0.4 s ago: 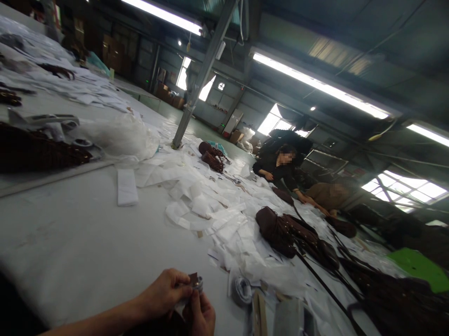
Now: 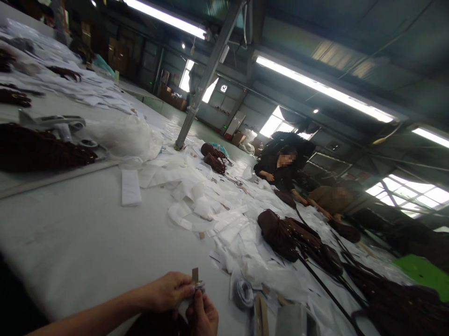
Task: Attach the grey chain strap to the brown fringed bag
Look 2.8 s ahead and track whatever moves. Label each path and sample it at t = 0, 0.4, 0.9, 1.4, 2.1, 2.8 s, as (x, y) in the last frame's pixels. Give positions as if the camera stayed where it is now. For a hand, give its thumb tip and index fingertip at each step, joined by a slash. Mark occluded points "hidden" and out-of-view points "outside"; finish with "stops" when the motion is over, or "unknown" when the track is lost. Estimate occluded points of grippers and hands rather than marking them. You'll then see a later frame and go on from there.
coiled grey wrapped strap: (199, 287) (200, 283) (191, 277) (195, 286) (186, 291) (189, 301)
left hand: (197, 288)/(197, 298) (198, 291)/(195, 301) (193, 273)/(189, 285) (195, 283)/(191, 293) (188, 301)/(187, 307) (181, 304)/(188, 312)
right hand: (199, 290)/(191, 297) (199, 288)/(192, 290) (199, 299)/(199, 284) (192, 294)/(188, 295) (188, 291)/(192, 298) (199, 299)/(188, 303)

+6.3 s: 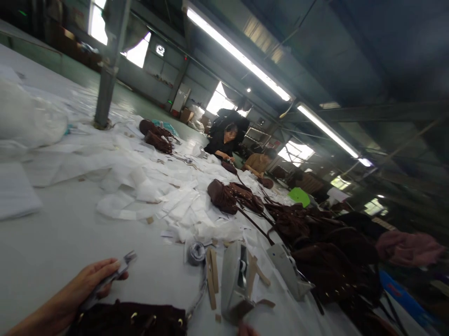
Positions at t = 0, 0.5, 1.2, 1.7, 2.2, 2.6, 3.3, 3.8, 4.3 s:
coiled grey wrapped strap: (126, 262) (135, 258) (134, 254) (129, 255) (125, 260) (121, 257) (114, 257) (116, 262) (128, 265)
left hand: (124, 260)/(125, 268) (128, 256)/(128, 268) (121, 256)/(122, 267) (117, 252)/(118, 266) (118, 258)/(117, 272) (115, 257)/(118, 266) (108, 268)/(110, 272) (109, 272)/(118, 262) (122, 264)/(127, 250)

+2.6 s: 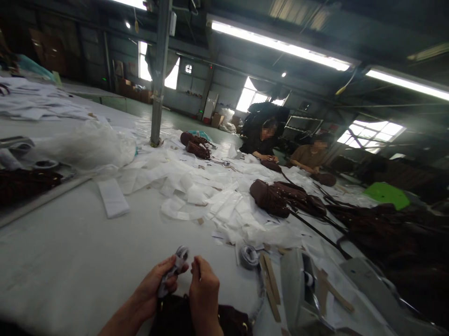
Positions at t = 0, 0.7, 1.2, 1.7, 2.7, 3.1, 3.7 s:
coiled grey wrapped strap: (181, 256) (177, 255) (179, 260) (188, 263) (180, 234) stops
brown fringed bag: (184, 318) (184, 318) (184, 318) (184, 318) (177, 319) (180, 327) (180, 327)
left hand: (179, 254)/(182, 263) (177, 263)/(177, 267) (178, 267)/(182, 259) (186, 262)/(187, 250) (174, 265)/(174, 241) (205, 281)/(199, 287) (193, 315)/(196, 314)
right hand: (198, 263)/(194, 258) (180, 270)/(174, 264) (178, 276)/(173, 266) (175, 281)/(177, 262) (228, 325)/(232, 308) (225, 320)/(229, 304) (227, 327)/(228, 308)

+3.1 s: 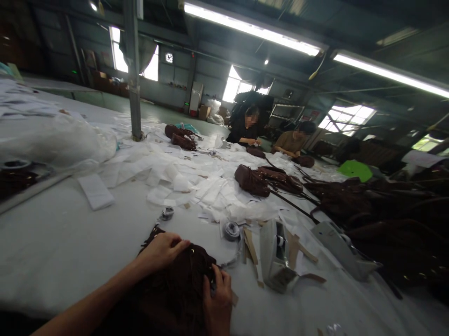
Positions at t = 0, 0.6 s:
left hand: (188, 245)/(183, 250) (178, 272)/(181, 270)

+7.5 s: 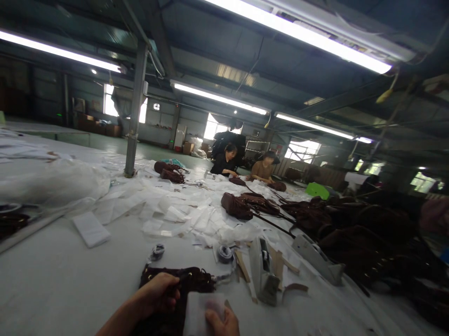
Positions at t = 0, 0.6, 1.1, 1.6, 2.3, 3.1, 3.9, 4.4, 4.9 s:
brown fringed bag: (172, 301) (172, 303) (173, 303) (172, 305) (168, 304) (166, 304) (162, 300) (151, 297) (154, 299)
white foam wrapping sheet: (191, 299) (184, 291) (186, 290) (181, 292) (181, 287) (179, 290) (177, 299) (170, 288) (171, 287)
left hand: (182, 276)/(178, 284) (189, 291)/(183, 321) (181, 287)/(178, 293) (180, 287)/(179, 290) (180, 291)/(178, 292) (183, 284)/(181, 289) (180, 288)/(172, 290) (168, 279)/(178, 289) (177, 284)/(178, 284)

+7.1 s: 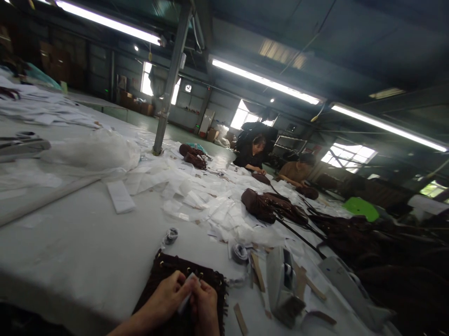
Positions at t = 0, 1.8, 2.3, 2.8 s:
right hand: (195, 277)/(191, 290) (303, 309)/(300, 316) (295, 315)/(293, 332) (211, 301)/(209, 315)

